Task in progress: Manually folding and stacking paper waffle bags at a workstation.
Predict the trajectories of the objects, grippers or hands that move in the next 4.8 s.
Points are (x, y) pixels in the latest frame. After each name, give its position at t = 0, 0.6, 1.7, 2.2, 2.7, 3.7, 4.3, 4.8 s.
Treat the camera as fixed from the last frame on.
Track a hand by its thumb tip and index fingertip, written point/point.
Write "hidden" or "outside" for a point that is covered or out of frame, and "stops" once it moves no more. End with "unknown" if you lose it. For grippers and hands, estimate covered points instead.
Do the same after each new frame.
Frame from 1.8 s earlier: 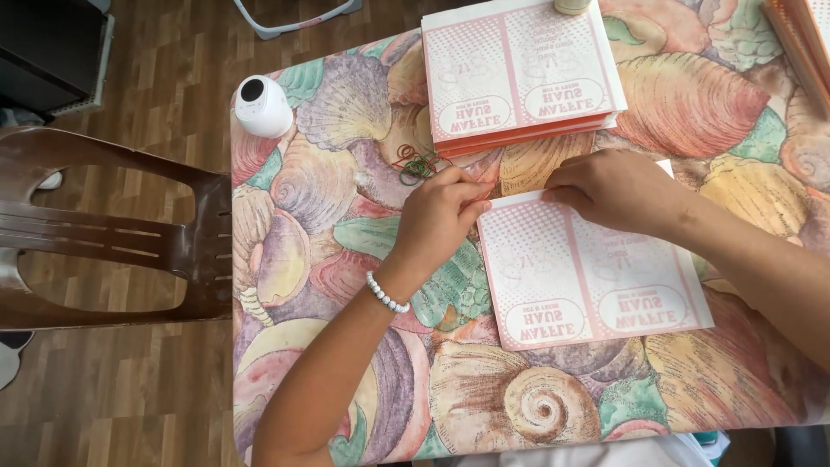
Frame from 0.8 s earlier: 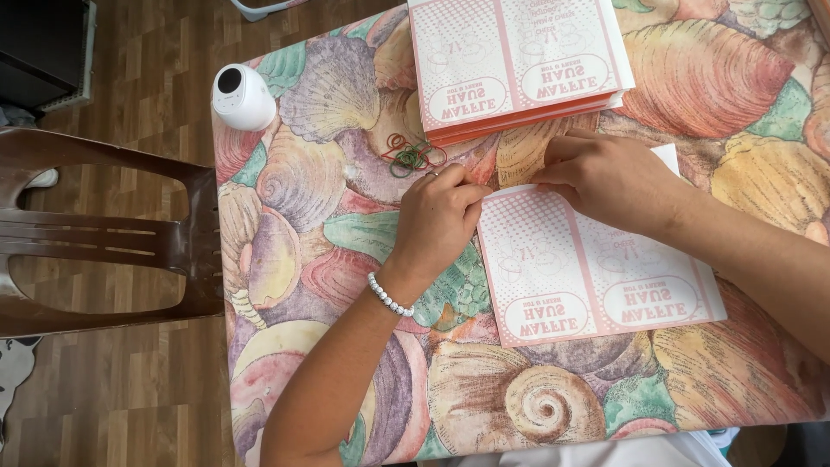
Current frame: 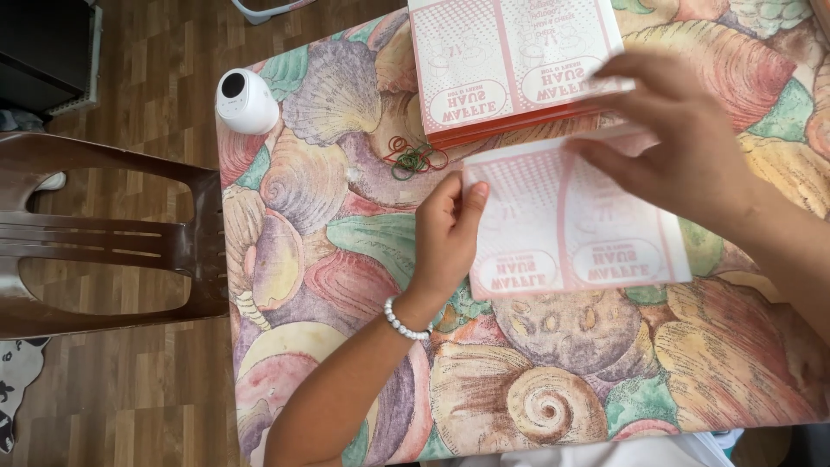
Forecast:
white and orange Waffle Haus paper bag sheet: (571, 214) (556, 143) (558, 156) (560, 153) (552, 158) (549, 168) (556, 183) (592, 266)
left hand: (481, 185)/(473, 209) (443, 183)/(445, 173) (448, 181)/(446, 156) (451, 182)/(451, 166) (447, 183)/(444, 160) (446, 185)/(437, 154) (459, 201)/(457, 200) (458, 218)/(455, 198)
right hand: (575, 144)/(588, 98) (634, 160)/(640, 134) (623, 165)/(628, 140) (624, 162)/(627, 138) (538, 142)/(607, 26) (516, 134)/(521, 96) (521, 112)/(520, 127) (529, 192)/(526, 193)

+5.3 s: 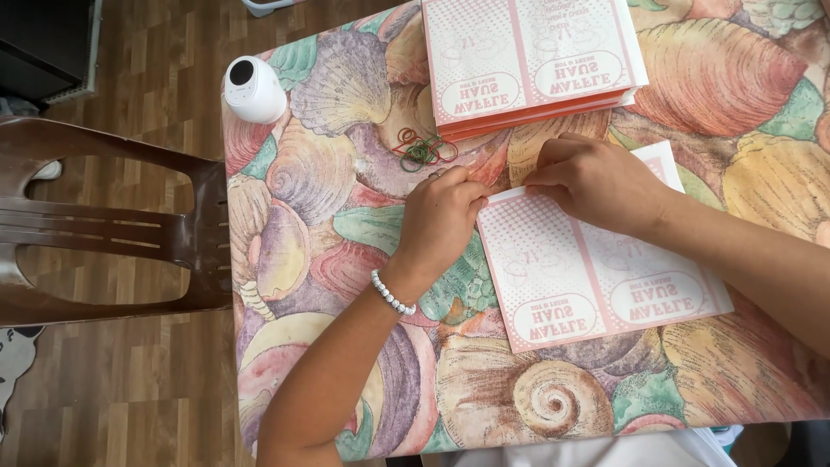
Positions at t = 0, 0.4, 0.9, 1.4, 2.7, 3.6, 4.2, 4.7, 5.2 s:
left hand: (484, 202)/(489, 197) (481, 200)/(493, 194) (490, 204)/(482, 222) (479, 207)/(475, 235) (478, 211)/(482, 231) (497, 214)/(501, 198) (501, 239)/(515, 195) (506, 226)/(541, 189) (514, 229)/(550, 189)
right hand: (538, 189)/(535, 184) (568, 185)/(542, 190) (567, 202)/(537, 196) (568, 200)/(524, 192) (571, 194)/(514, 196) (564, 198)/(533, 201) (605, 189)/(566, 184) (633, 188)/(602, 185) (639, 180)/(598, 180)

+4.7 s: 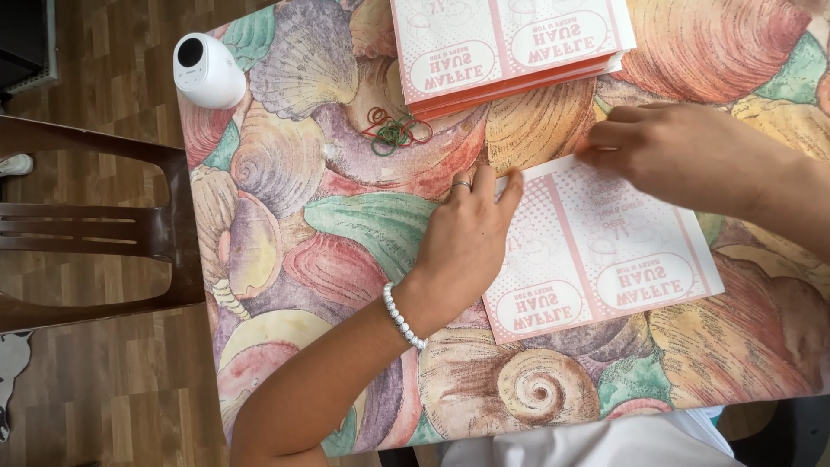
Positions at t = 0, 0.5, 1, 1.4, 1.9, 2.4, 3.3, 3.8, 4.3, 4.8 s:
white and orange Waffle Haus paper bag sheet: (578, 240) (579, 239) (579, 237) (577, 237) (576, 239) (573, 239) (587, 240) (665, 165) (641, 163) (614, 165)
left hand: (485, 212)/(521, 170) (493, 214)/(530, 170) (530, 201)/(566, 154) (528, 205)/(561, 154) (530, 205)/(557, 156) (447, 231)/(466, 194) (566, 205)/(550, 153) (587, 171)/(580, 143) (535, 183)/(533, 156) (539, 188)/(535, 158)
right hand: (619, 165)/(586, 162) (626, 156)/(582, 158) (662, 147)/(632, 150) (650, 150)/(618, 142) (634, 145)/(604, 147) (648, 155)/(639, 151) (668, 137)/(619, 128) outside (797, 178)/outside (592, 92)/(564, 61)

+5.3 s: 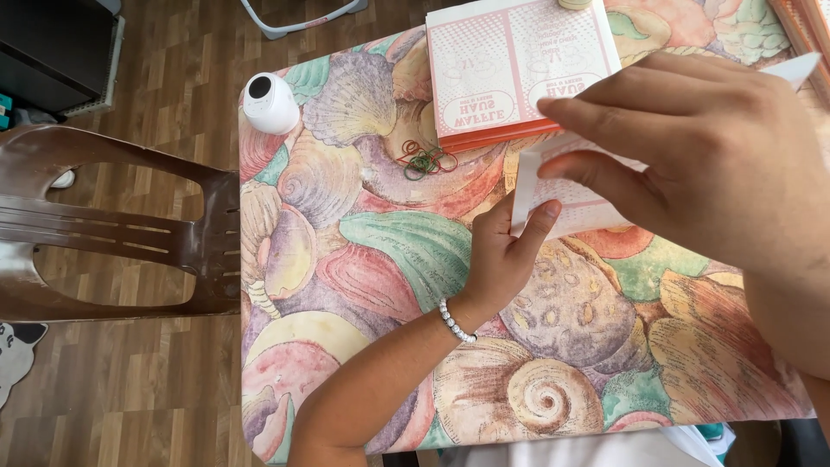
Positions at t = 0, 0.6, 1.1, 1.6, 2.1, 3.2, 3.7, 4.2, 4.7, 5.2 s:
white and orange Waffle Haus paper bag sheet: (620, 188) (619, 270) (572, 273) (574, 273) (573, 272) (572, 276) (572, 278) stops
left hand: (552, 206)/(547, 222) (475, 246)/(481, 212) (501, 251)/(484, 211) (502, 253)/(478, 210) (502, 251)/(478, 211) (499, 254)/(480, 213) (501, 253)/(504, 201) (506, 253)/(515, 204) (508, 231)/(530, 200) (517, 231)/(549, 199)
right hand: (540, 168)/(550, 110) (522, 163)/(515, 159) (488, 200)/(482, 192) (494, 207)/(492, 204) (522, 213)/(524, 212) (520, 214)/(517, 218) (557, 222)/(528, 206) (589, 212)/(550, 202) (620, 204)/(587, 202) (613, 208)/(573, 201)

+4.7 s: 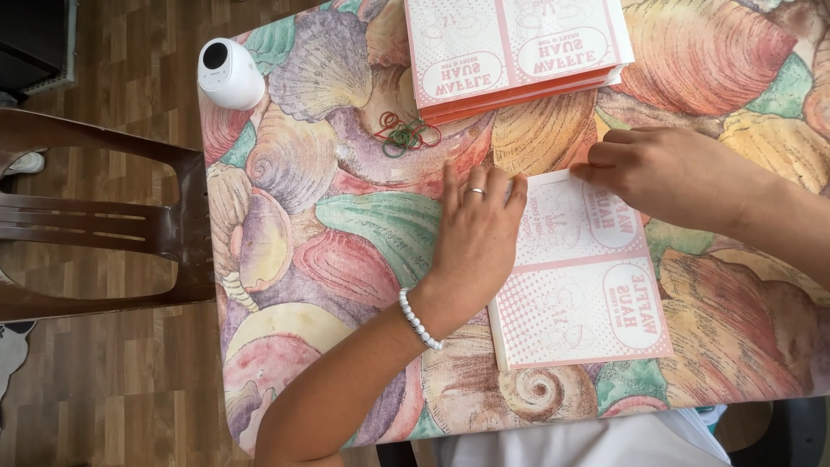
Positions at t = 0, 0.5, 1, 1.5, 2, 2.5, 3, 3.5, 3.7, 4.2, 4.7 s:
white and orange Waffle Haus paper bag sheet: (569, 263) (572, 262) (570, 263) (567, 260) (569, 265) (610, 175) (608, 226) (602, 202) (537, 191) (535, 192) (543, 177)
left hand: (496, 213)/(520, 177) (506, 212)/(540, 175) (507, 212)/(542, 179) (502, 206)/(529, 176) (499, 207)/(484, 197) (522, 198)/(525, 174) (512, 187)/(520, 176) (507, 182)/(503, 157) (476, 160)/(472, 130) (481, 201)/(451, 143) (473, 193)/(463, 167)
right hand: (618, 178)/(582, 176) (610, 182)/(567, 176) (638, 185)/(620, 179) (602, 191)/(597, 191) (612, 189)/(613, 136) (647, 170)/(647, 146) (669, 188)/(649, 165) (671, 176)/(651, 168) (684, 265)/(629, 127) (527, 184)/(522, 109) (536, 171)/(542, 129)

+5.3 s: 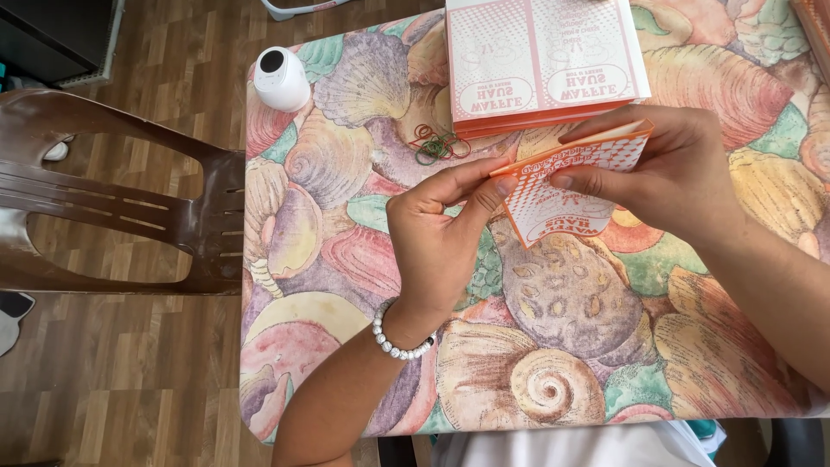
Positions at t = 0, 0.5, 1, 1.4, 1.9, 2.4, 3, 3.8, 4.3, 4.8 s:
white and orange Waffle Haus paper bag sheet: (568, 185) (564, 188) (535, 221) (542, 220) (564, 230) (572, 217) (581, 213) (599, 201) stops
left hand: (508, 180)/(505, 157) (508, 177)/(504, 161) (500, 181)/(499, 179) (502, 192)/(501, 188) (498, 204)/(494, 195) (509, 193)/(502, 186) (508, 182)/(506, 180) (521, 195)/(520, 194) (541, 228)/(543, 189) (552, 246)/(545, 188)
right hand: (559, 181)/(570, 147) (556, 184)/(566, 152) (577, 225)/(592, 180) (588, 253)/(589, 206) (627, 248)/(636, 142) (641, 168)/(651, 136) (553, 158)/(568, 98) (561, 258)/(565, 256) (591, 253)/(586, 245) (631, 244)/(637, 241)

